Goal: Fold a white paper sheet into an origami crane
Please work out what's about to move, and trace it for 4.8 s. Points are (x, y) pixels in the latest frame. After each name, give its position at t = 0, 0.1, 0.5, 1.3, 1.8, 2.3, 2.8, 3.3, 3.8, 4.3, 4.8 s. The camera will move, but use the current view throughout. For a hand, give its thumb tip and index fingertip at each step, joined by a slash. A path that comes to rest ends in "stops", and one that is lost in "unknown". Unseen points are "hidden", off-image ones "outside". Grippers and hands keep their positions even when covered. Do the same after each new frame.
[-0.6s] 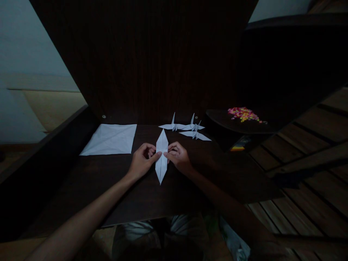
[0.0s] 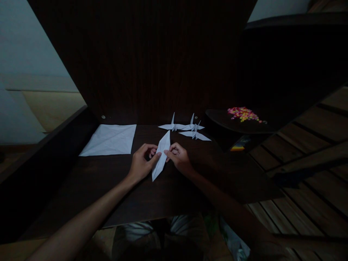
partly folded white origami paper: (162, 155) (161, 155) (161, 156) (162, 154) (160, 154) (163, 157) (162, 157) (161, 158) (162, 158) (162, 161) (162, 163)
left hand: (159, 154)/(158, 149) (160, 155)/(159, 149) (162, 157)/(164, 155) (162, 155)/(160, 149) (157, 151)/(154, 149) (160, 154)/(160, 152) (161, 155)/(159, 153) (161, 155)/(158, 153) (160, 152)/(156, 148) (161, 153)/(161, 154) (161, 152)/(162, 153)

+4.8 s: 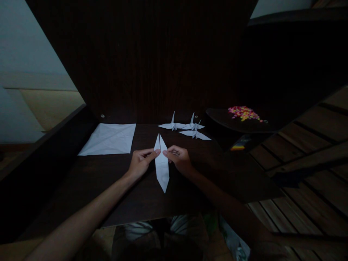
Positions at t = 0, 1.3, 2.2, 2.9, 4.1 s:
partly folded white origami paper: (162, 162) (164, 165) (162, 159) (161, 155) (161, 154)
left hand: (161, 152)/(162, 153) (162, 154)/(161, 157) (162, 152)/(160, 153) (160, 151)/(156, 148) (161, 157)/(160, 147)
right hand: (164, 153)/(167, 156) (165, 152)/(169, 156) (164, 151)/(169, 157) (163, 155)/(165, 152) (167, 150)/(166, 147)

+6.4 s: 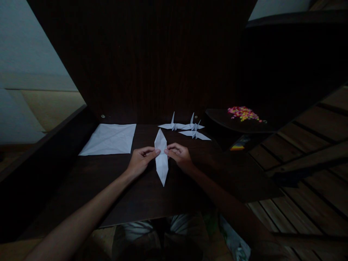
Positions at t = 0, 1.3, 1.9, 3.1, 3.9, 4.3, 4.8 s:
partly folded white origami paper: (162, 156) (162, 162) (161, 164) (160, 167) (163, 155) stops
left hand: (160, 152)/(159, 152) (163, 152)/(161, 157) (161, 153)/(160, 154) (159, 150)/(155, 140) (161, 155)/(157, 142) (161, 155)/(159, 147) (161, 155)/(158, 150)
right hand: (165, 152)/(167, 151) (165, 150)/(165, 156) (165, 151)/(164, 157) (163, 152)/(161, 149) (164, 154)/(165, 148) stops

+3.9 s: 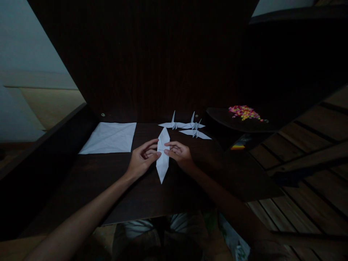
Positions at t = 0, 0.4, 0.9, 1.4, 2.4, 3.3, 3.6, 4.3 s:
partly folded white origami paper: (163, 154) (163, 155) (163, 155) (164, 155) (163, 146) (162, 155) (161, 148) (161, 146)
left hand: (161, 154)/(158, 141) (161, 154)/(159, 146) (161, 154)/(158, 149) (161, 152)/(158, 150) (159, 155)/(162, 150) (166, 158)/(165, 161) (162, 153)/(160, 151) (156, 149)/(153, 137)
right hand: (165, 153)/(165, 147) (165, 153)/(165, 147) (165, 152)/(165, 147) (165, 152)/(165, 147) (168, 150)/(164, 148) (167, 147)/(166, 152) (167, 147)/(170, 152) (166, 150)/(165, 152)

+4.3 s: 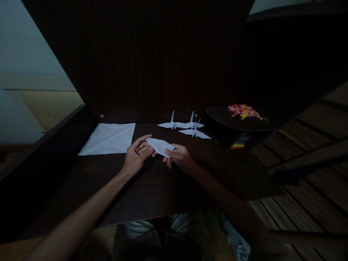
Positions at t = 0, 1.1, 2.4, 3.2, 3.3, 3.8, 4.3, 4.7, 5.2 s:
left hand: (155, 149)/(152, 137) (158, 150)/(156, 144) (151, 145)/(148, 144) (159, 153)/(159, 150) (159, 153)/(158, 151) (160, 153)/(157, 154) stops
right hand: (165, 151)/(164, 152) (169, 146)/(167, 143) (164, 159)/(158, 155) (164, 153)/(162, 152) (163, 154)/(161, 153) (162, 153)/(166, 153) stops

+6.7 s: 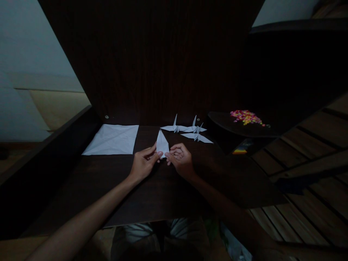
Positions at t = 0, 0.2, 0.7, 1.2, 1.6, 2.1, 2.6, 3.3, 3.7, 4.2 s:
left hand: (163, 155)/(161, 144) (163, 155)/(158, 140) (163, 154)/(163, 149) (163, 153)/(163, 151) (163, 152)/(162, 155) stops
right hand: (165, 155)/(172, 150) (167, 151)/(169, 147) (167, 151)/(169, 158) (166, 152)/(169, 159) (164, 153)/(164, 161) (162, 154)/(165, 165) (162, 154)/(167, 165) (162, 155)/(166, 166) (167, 150)/(170, 167) (164, 152)/(170, 167)

